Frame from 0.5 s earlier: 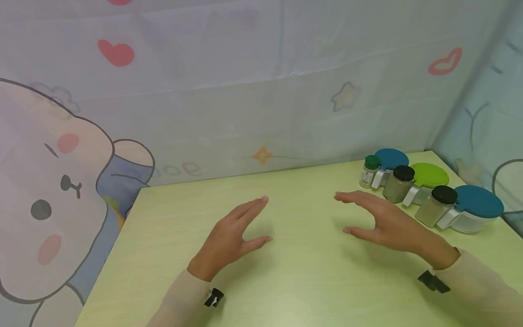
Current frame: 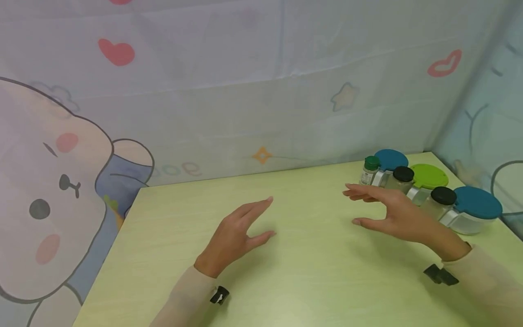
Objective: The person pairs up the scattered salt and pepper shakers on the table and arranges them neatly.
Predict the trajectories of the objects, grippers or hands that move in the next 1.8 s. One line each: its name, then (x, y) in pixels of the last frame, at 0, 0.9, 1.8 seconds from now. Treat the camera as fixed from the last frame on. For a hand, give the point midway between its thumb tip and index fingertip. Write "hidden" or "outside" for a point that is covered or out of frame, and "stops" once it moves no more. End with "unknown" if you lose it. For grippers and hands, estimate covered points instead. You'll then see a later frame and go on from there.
left hand: (270, 214) (282, 209) (299, 204)
right hand: (343, 203) (362, 190) (377, 181)

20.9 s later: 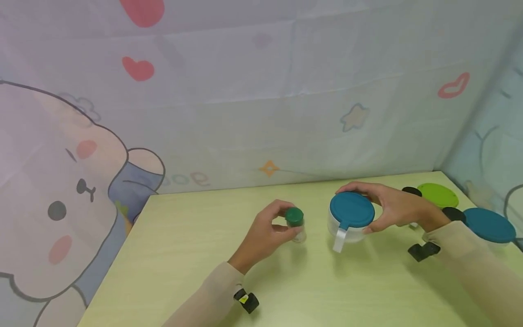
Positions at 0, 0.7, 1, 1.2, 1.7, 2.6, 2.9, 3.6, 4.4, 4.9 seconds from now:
small shaker with green cap: (296, 224) (276, 229) (268, 233) (265, 236) (257, 243) (248, 249) (246, 250) (239, 258) (230, 264) (225, 267)
white seasoning pot with blue lid: (351, 218) (336, 221) (328, 224) (323, 225) (312, 228) (300, 233) (295, 235) (283, 239) (272, 244) (265, 247)
left hand: (296, 217) (277, 222) (269, 225) (266, 228) (259, 234) (250, 240) (248, 242) (241, 247) (233, 253) (229, 257)
right hand: (343, 208) (329, 212) (321, 215) (316, 217) (306, 219) (294, 225) (288, 226) (278, 230) (268, 235) (261, 237)

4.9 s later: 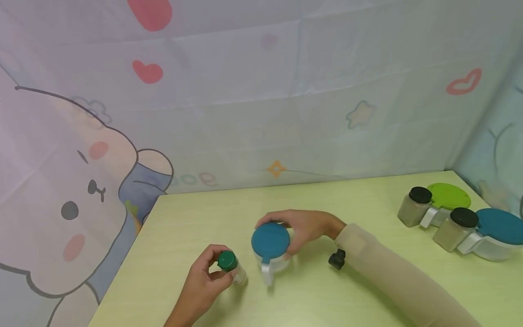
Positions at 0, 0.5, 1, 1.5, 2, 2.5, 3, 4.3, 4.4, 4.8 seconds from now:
small shaker with green cap: (232, 267) (227, 270) (222, 273) (219, 274) stops
white seasoning pot with blue lid: (271, 247) (266, 249) (260, 251) (255, 252) (250, 251) (247, 248) (244, 246) (241, 244) stops
left hand: (235, 257) (230, 258) (225, 260) stops
right hand: (267, 237) (261, 238) (256, 240) (251, 242) (246, 242) (243, 238) (242, 236) (240, 233) stops

